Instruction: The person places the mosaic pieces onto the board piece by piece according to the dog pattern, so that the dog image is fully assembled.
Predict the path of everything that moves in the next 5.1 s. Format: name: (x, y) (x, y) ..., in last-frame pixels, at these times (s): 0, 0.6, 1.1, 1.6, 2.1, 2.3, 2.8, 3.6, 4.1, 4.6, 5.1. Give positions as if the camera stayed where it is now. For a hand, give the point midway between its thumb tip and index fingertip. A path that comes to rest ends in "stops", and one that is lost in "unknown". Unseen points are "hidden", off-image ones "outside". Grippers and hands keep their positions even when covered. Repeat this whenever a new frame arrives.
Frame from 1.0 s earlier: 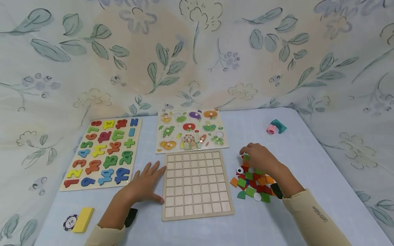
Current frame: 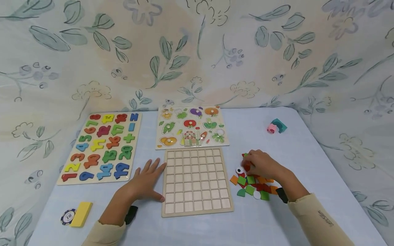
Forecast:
red quarter-circle tile: (247, 166) (248, 166) (180, 152) stops
orange square tile: hidden hidden hidden hidden (249, 159) (249, 159) (249, 159) (246, 159) (214, 153) (188, 155) (188, 154)
right hand: (245, 171) (243, 167) (181, 151) (179, 154) (218, 149) (246, 152) (253, 157) (248, 164) (215, 157) (190, 157) (212, 150)

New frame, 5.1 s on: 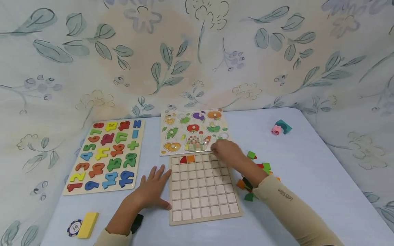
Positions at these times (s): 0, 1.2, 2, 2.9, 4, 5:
red quarter-circle tile: hidden (213, 151) (197, 157) stops
right hand: (215, 153) (216, 151) (199, 156) (200, 157) (256, 167) (182, 164)

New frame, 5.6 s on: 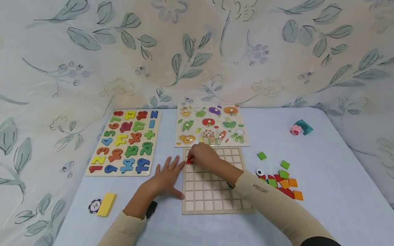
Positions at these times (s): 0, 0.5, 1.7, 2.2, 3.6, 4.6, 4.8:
green square tile: (262, 156) hidden (190, 168) stops
red quarter-circle tile: hidden hidden hidden hidden (264, 177) (189, 173) (187, 175)
right hand: (190, 161) (256, 152) (191, 171) (192, 171) (263, 180) (189, 174) (188, 174)

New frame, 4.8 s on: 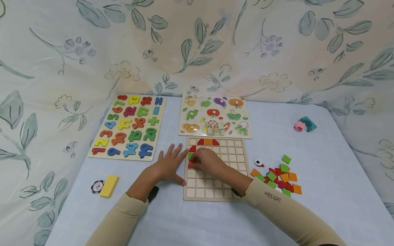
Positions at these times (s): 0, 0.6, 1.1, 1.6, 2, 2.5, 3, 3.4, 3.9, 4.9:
round white eye tile: (259, 163) (259, 163) (259, 161) (230, 150) (203, 149) stops
round white eye tile: (279, 192) (279, 192) (279, 192) (279, 192) (279, 192) (279, 192) (279, 192) (279, 192) (279, 192) (255, 164)
right hand: (192, 165) (211, 158) (260, 164) (229, 152) (202, 151) (200, 151) (202, 152) (246, 158) (280, 180) (255, 167)

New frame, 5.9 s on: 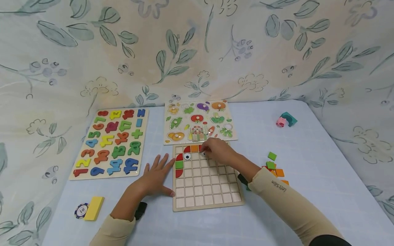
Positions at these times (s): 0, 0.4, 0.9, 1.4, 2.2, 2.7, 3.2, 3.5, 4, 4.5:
small red triangle tile: (248, 163) (248, 163) (248, 163) (248, 163) (248, 163) (248, 163) (209, 155) (196, 155) stops
right hand: (204, 154) (202, 156) (202, 156) (201, 158) (219, 152) (248, 165) (211, 156) (194, 156) stops

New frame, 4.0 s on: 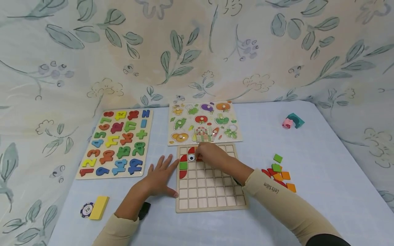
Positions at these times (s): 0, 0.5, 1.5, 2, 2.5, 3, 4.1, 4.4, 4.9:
red quarter-circle tile: hidden hidden hidden hidden (266, 170) (249, 156) (208, 166) stops
right hand: (198, 159) (200, 159) (269, 164) (264, 173) (268, 174) (248, 161) (210, 168) (242, 165) (269, 179)

